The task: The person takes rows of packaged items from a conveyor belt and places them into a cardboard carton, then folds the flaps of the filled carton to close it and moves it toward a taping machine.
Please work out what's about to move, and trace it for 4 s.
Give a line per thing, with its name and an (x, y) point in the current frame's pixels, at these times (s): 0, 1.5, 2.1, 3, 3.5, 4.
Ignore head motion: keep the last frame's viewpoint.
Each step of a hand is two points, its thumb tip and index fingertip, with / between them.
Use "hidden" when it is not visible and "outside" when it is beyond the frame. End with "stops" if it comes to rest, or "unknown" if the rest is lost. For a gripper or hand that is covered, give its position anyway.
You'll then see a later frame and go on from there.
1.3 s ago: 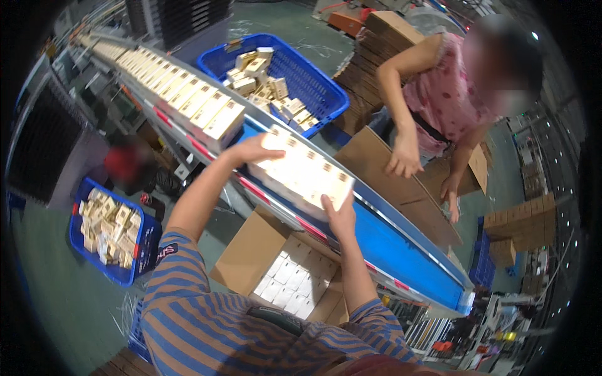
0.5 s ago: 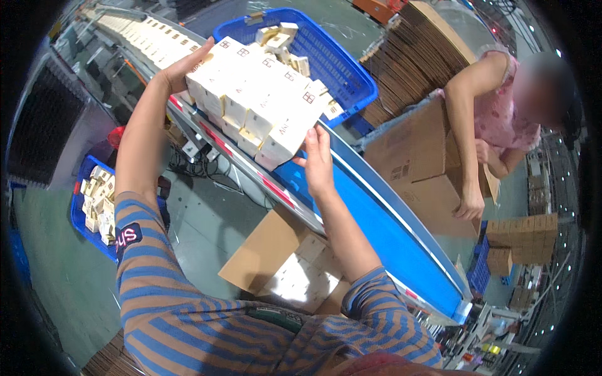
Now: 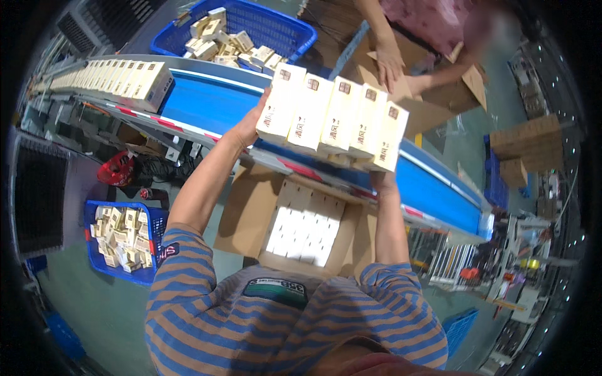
stacked row of cream tissue packs: (331, 120) (301, 244) (301, 244) (301, 244) (301, 244) hidden
row of cream tissue packs: hidden (176, 97) (341, 142) (321, 217) (333, 228) hidden
left hand: (265, 86)/(287, 90) (157, 80)/(137, 76) (307, 137)/(297, 111) (299, 230)/(304, 199) (281, 290)/(287, 274) (296, 254)/(301, 220)
right hand: (387, 144)/(376, 131) (331, 182)/(336, 174) (370, 154)/(394, 142) (319, 222)/(332, 204) (352, 207)/(368, 192) (341, 253)/(353, 244)

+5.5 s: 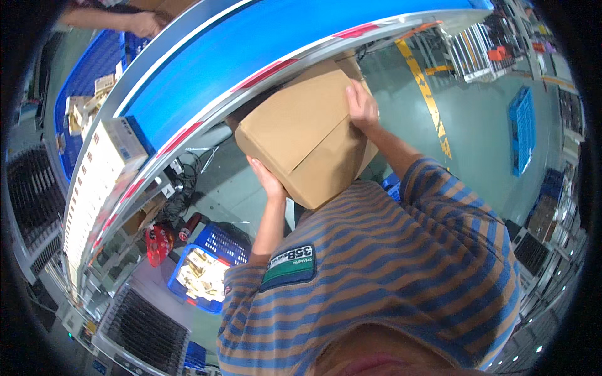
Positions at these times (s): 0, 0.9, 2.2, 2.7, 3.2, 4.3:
brown cardboard carton: (306, 132) (443, 109) (472, 25) (488, 26) hidden hidden
brown cardboard carton: hidden hidden hidden hidden (444, 286) (423, 325)
left hand: (245, 163)/(251, 149) (408, 76)/(403, 91) (473, 23)/(459, 13) (483, 27)/(475, 21) (452, 92)/(441, 95) (421, 297)/(417, 303)
right hand: (345, 93)/(349, 82) (487, 111)/(480, 112) (482, 19)/(484, 17) (485, 22)/(489, 16) (461, 63)/(459, 58) (352, 135)/(354, 129)

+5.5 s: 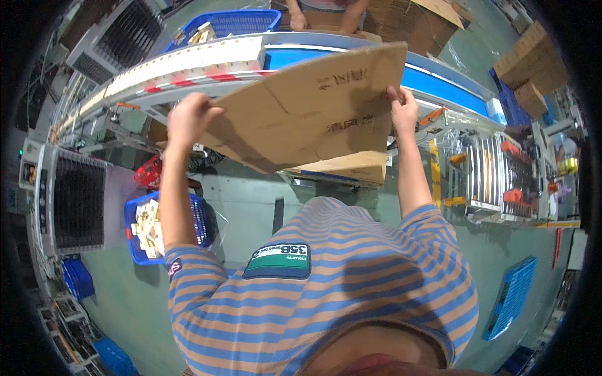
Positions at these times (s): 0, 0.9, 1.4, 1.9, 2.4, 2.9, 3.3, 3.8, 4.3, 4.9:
brown cardboard carton: (306, 111) (325, 122) (321, 124) (325, 122) (349, 144) (341, 148) (304, 137) (307, 132) (304, 142) (308, 133)
left hand: (219, 109)/(206, 105) (294, 108)/(276, 110) (327, 138)/(319, 136) (306, 114)/(304, 97) (301, 106)/(296, 89) (311, 150)/(314, 149) (290, 186)/(282, 182) (258, 144)/(249, 119) (270, 142)/(245, 127) (274, 151)/(262, 140)
right hand: (389, 93)/(393, 88) (388, 85)/(395, 87) (339, 189)/(337, 159) (316, 123)/(318, 118) (380, 141)/(393, 129) (400, 163)/(386, 163) (343, 163)/(339, 169) (345, 136)/(347, 130) (338, 144)/(357, 133) (342, 146)/(346, 136)

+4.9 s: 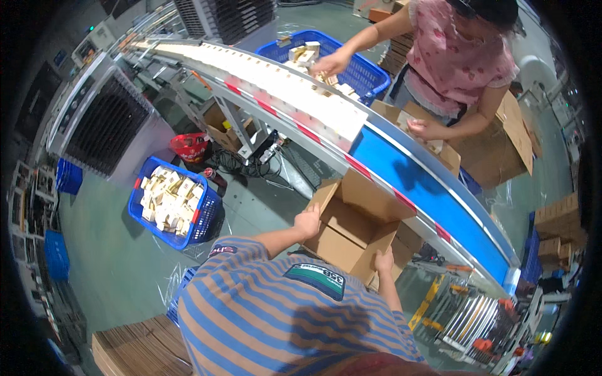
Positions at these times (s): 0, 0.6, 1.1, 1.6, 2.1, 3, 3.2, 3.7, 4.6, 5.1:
brown cardboard carton: (356, 224) (357, 226) (355, 226) (353, 224) (355, 226) (357, 223) (357, 222) (352, 224) (346, 228) (338, 227)
stacked row of cream tissue packs: hidden hidden hidden hidden hidden hidden hidden (293, 97) (293, 97) (351, 133)
left hand: (317, 223)/(314, 205) (319, 220)/(313, 209) (317, 222)/(312, 205) (317, 221)/(311, 208) (317, 221)/(312, 207) (321, 220)/(315, 207) (320, 221)/(315, 208) (317, 221)/(310, 207) (324, 155)/(323, 141) (336, 110)/(326, 99)
right hand: (377, 251)/(384, 244) (377, 249)/(385, 241) (377, 249)/(385, 242) (376, 249)/(386, 242) (377, 250)/(384, 244) (379, 248)/(386, 240) (380, 248)/(387, 242) (375, 247)/(385, 240) (374, 252)/(385, 247) (400, 160)/(415, 154)

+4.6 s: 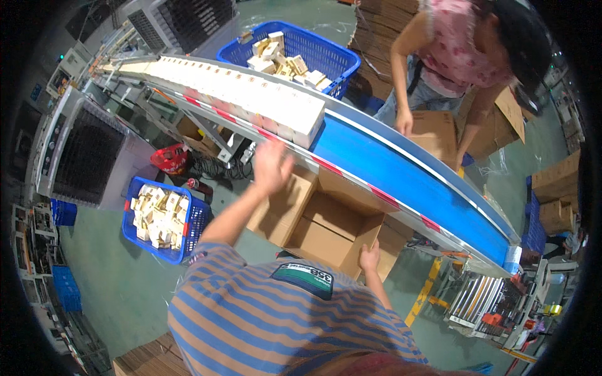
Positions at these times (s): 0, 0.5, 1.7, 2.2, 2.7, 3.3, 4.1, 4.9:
stacked row of cream tissue packs: (282, 111) (316, 126) (327, 124) (329, 235) (321, 238) stops
row of cream tissue packs: hidden hidden (213, 89) (213, 89) (213, 89) (213, 89) (321, 129) (333, 212)
left hand: (288, 158)/(284, 143) (296, 105)/(286, 95) (278, 93)/(291, 101) (285, 186)/(297, 191) (327, 210)/(326, 195) (322, 226)/(325, 211) (301, 115)/(294, 99) (309, 242)/(325, 211)
right hand: (363, 243)/(373, 237) (372, 149)/(389, 139) (375, 140)/(373, 135) (384, 247)/(377, 236) (343, 204)/(350, 201) (334, 229)/(335, 224) (336, 142)/(362, 132) (328, 245)/(342, 219)

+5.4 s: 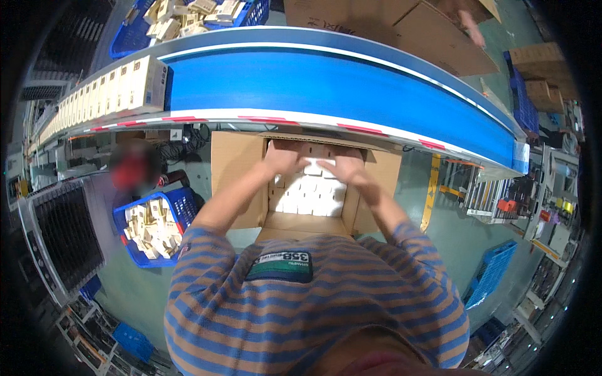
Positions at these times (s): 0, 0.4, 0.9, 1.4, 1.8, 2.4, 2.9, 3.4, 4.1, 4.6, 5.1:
row of cream tissue packs: (315, 158) (312, 148) (314, 143) (314, 143) (314, 143) (314, 143) (314, 143) hidden hidden hidden hidden
stacked row of cream tissue packs: (132, 87) (132, 87) (143, 83) (178, 72) (180, 61) (118, 74) (276, 47) (320, 179) (294, 199) (309, 198) (306, 195)
single cream tissue pack: hidden hidden hidden hidden hidden hidden hidden hidden (307, 218) (354, 173) (332, 175)
left hand: (307, 168)/(303, 142) (307, 188)/(306, 158) (159, 75)/(138, 71) (170, 61)/(138, 61) (164, 62)/(165, 43) (74, 78)/(93, 80) (200, 42)/(226, 43) (257, 171)/(268, 168) (324, 178)/(321, 155) (331, 182)/(332, 166) (247, 101)/(238, 94)
right hand: (317, 163)/(326, 142) (312, 182)/(320, 154) (255, 87)/(257, 66) (264, 87)/(276, 66) (249, 49)/(264, 34) (142, 65)/(165, 44) (354, 54)/(339, 50) (394, 192)/(373, 178) (315, 233)/(321, 203) (358, 181)/(366, 155) (319, 174)/(330, 160)

